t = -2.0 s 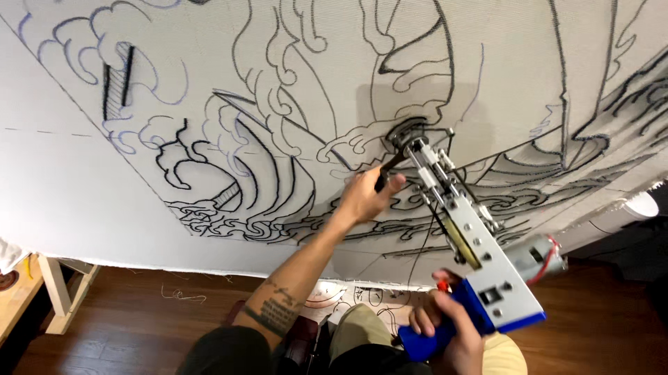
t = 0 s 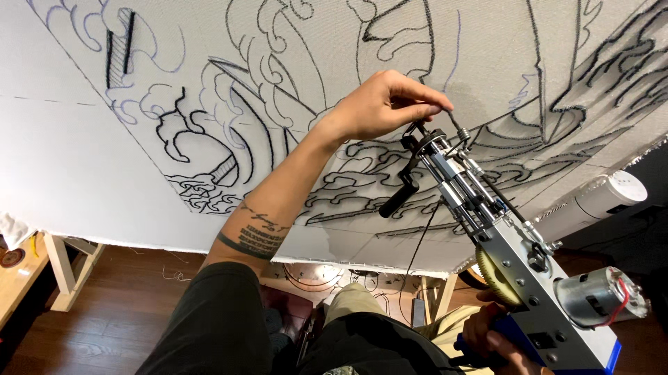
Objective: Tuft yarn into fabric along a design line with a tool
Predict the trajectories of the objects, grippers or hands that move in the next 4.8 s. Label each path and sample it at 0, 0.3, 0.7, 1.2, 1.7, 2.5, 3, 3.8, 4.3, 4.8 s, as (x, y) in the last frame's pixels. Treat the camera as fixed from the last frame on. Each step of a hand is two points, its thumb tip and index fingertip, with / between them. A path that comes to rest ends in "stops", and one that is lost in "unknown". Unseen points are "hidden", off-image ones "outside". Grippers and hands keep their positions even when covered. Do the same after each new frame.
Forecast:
tufting gun: hidden hidden hidden (475, 237) (432, 243) (416, 246) (386, 248) (401, 236) (404, 232) (407, 224)
left hand: (438, 112)/(452, 107) (443, 109)/(457, 108) (429, 105)/(445, 76) (398, 195)/(392, 201) (379, 188)/(375, 200) (380, 200)/(372, 213) (351, 223)/(346, 222) (367, 188)/(366, 184) (365, 180)/(371, 177) (376, 183)/(365, 180)

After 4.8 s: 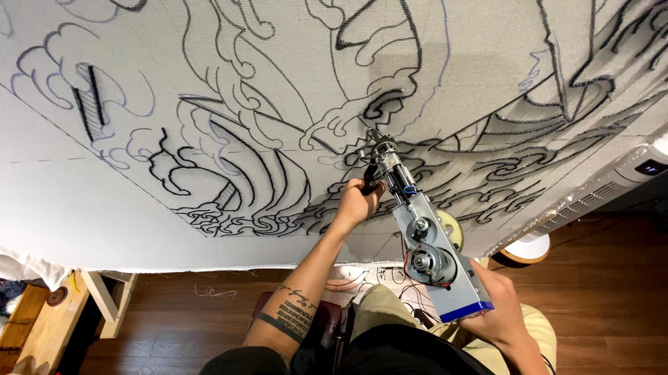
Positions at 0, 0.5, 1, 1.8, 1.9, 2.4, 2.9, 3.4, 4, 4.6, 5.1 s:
tufting gun: (422, 231) (418, 206) (417, 206) (411, 200) (410, 202) (410, 198) (409, 194) (408, 194) (409, 190) (411, 191) (446, 246)
left hand: (384, 189)/(372, 186) (376, 172)/(367, 186) (374, 167)/(364, 173) (367, 162)/(360, 169) (364, 163)/(352, 167) (352, 158)/(342, 173) (352, 154)/(341, 166) (351, 152)/(337, 168) (348, 151)/(336, 166) (349, 155)/(334, 169) (387, 215)/(368, 224)
right hand: (460, 306)/(454, 259) (462, 277)/(454, 243) (455, 275)/(454, 229) (450, 271)/(449, 220) (447, 272)/(448, 229) (435, 270)/(441, 242) (434, 266)/(437, 238) (435, 265)/(437, 242) (438, 264)/(448, 260) (422, 262)/(433, 268) (461, 318)/(470, 312)

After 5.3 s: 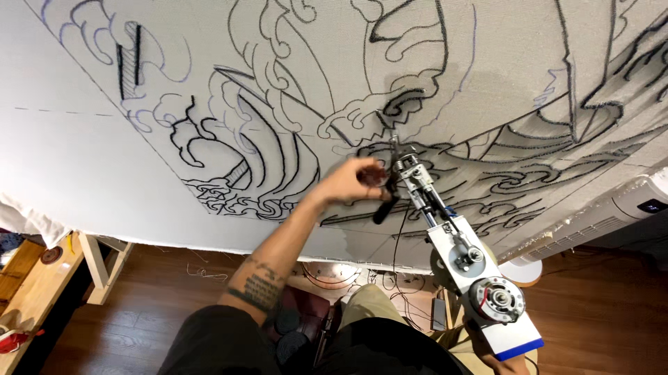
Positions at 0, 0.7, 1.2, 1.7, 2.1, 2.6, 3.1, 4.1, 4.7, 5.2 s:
tufting gun: (459, 250) (495, 249) (517, 259) (522, 255) (518, 258) (470, 228) (431, 217) (424, 213) (416, 190) (404, 182)
left hand: (389, 192)/(382, 183) (383, 112)/(376, 121) (418, 152)/(434, 141) (420, 136)/(429, 138) (409, 137)/(424, 114) (396, 189)/(386, 180) (362, 171)/(358, 179) (363, 164)/(355, 182) (359, 149)/(352, 160) (340, 134)/(336, 144)
right hand: (459, 312)/(470, 309) (488, 323)/(486, 316) (501, 326)/(501, 314) (513, 336)/(504, 307) (510, 336)/(504, 314) (449, 297)/(456, 300) (423, 294)/(428, 279) (417, 286)/(423, 277) (407, 262)/(416, 253) (405, 258)/(419, 227)

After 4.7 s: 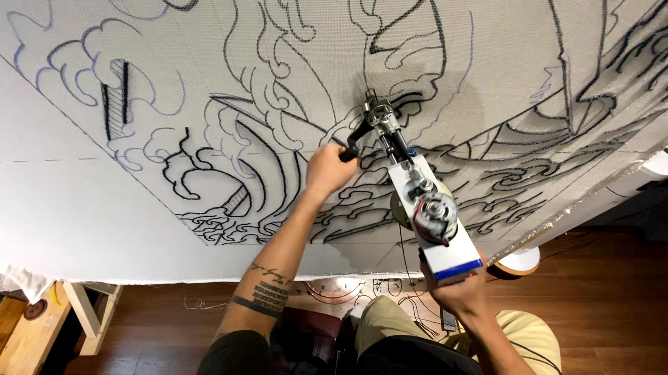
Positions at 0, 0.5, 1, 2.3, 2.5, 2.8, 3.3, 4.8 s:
tufting gun: (420, 193) (408, 187) (402, 186) (401, 173) (401, 171) (402, 170) (399, 163) (399, 151)
left hand: (357, 158)/(351, 170) (337, 146)/(334, 156) (329, 143)/(329, 146) (323, 127)/(322, 134) (322, 126)/(321, 132) (319, 126)/(318, 133) (315, 116)/(313, 124) (308, 103)/(309, 106)
right hand: (421, 266)/(429, 256) (419, 262)/(428, 229) (421, 257)/(423, 241) (420, 239)/(432, 236) (420, 241)/(431, 237) (415, 238)/(427, 236) (403, 233)/(419, 236) (393, 224)/(400, 214)

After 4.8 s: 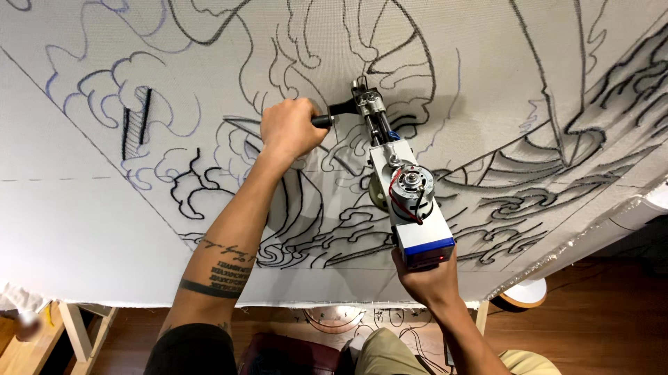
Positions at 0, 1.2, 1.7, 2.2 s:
tufting gun: (399, 177) (417, 172) (427, 161) (434, 155)
left hand: (314, 131)/(314, 134) (312, 120)/(310, 129) (317, 115)/(310, 119) (330, 112)/(312, 113)
right hand: (393, 247)/(400, 237) (405, 246)/(410, 226) (416, 239)/(414, 216) (422, 236)/(422, 216)

